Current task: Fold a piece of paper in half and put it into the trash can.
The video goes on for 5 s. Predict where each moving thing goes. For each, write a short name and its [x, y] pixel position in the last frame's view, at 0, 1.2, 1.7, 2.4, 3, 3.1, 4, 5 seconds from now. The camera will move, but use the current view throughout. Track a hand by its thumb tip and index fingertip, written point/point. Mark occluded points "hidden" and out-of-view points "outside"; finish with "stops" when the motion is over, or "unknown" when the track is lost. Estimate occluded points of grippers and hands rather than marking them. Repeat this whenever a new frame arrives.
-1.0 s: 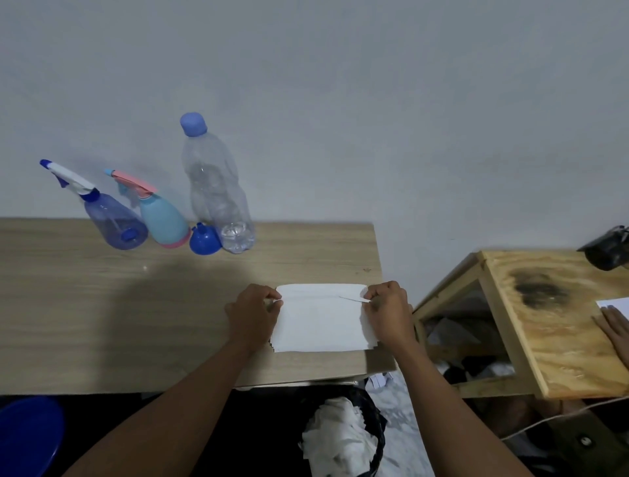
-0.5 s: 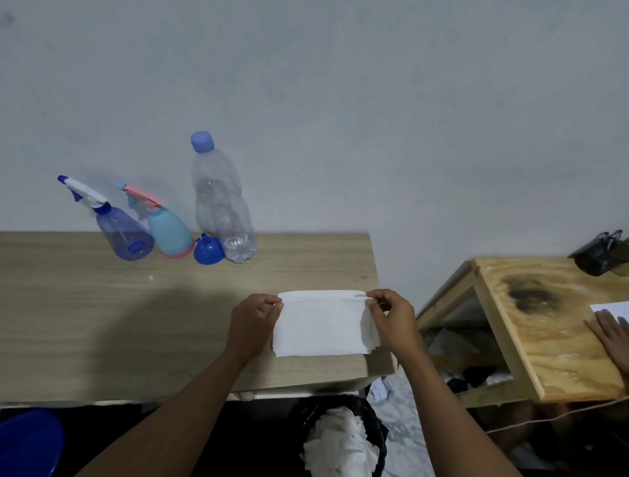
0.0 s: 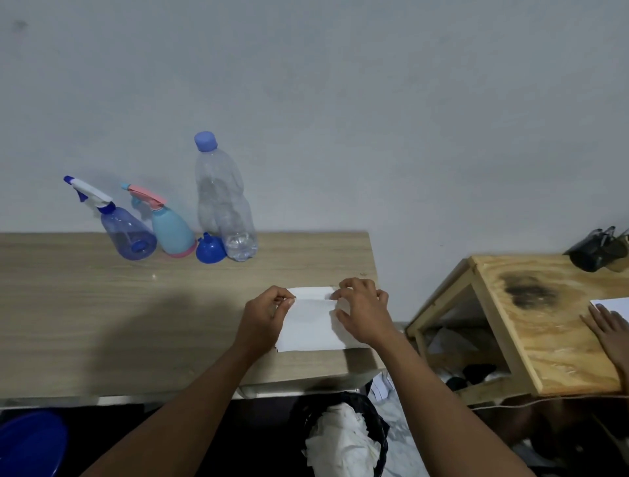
white paper sheet: [318, 323] [215, 307] [114, 325] [67, 295] [84, 293] [94, 290] [228, 299] [220, 358]
left hand: [288, 301]/[291, 302] [183, 286]/[199, 287] [61, 330]/[68, 314] [33, 290]/[33, 277] [66, 295]/[72, 277] [79, 293]/[83, 275] [219, 300]/[219, 276] [211, 365]/[209, 332]
right hand: [336, 306]/[330, 293] [231, 310]/[235, 294] [164, 318]/[163, 325] [110, 282]/[124, 269] [82, 300]/[99, 277] [93, 296]/[110, 273] [227, 306]/[241, 286] [221, 371]/[236, 340]

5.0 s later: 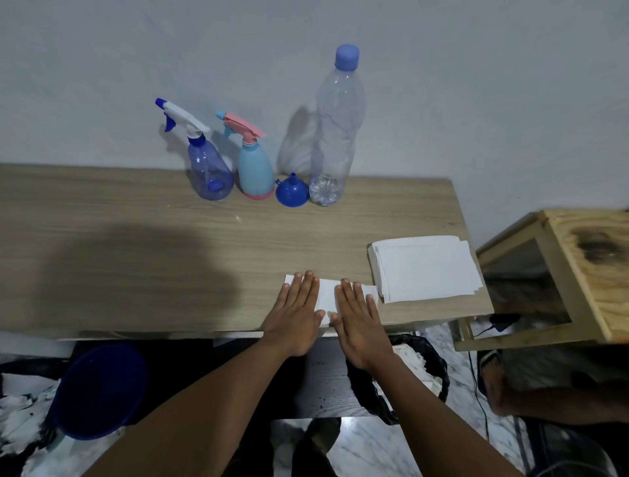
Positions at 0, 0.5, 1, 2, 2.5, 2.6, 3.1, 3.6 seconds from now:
white paper sheet: [328, 301] [306, 307] [259, 288] [153, 241] [161, 263] [167, 271] [252, 315] [397, 382]
left hand: [320, 307]/[312, 276] [297, 315]/[290, 281] [248, 296]/[243, 265] [148, 247]/[135, 224] [129, 273]/[132, 269] [133, 275]/[137, 271] [215, 317]/[210, 307] [357, 389]/[357, 376]
right hand: [335, 313]/[340, 285] [311, 321]/[319, 289] [267, 300]/[274, 271] [162, 243]/[169, 221] [191, 268]/[187, 257] [195, 272]/[190, 265] [288, 311]/[281, 309] [436, 392]/[435, 388]

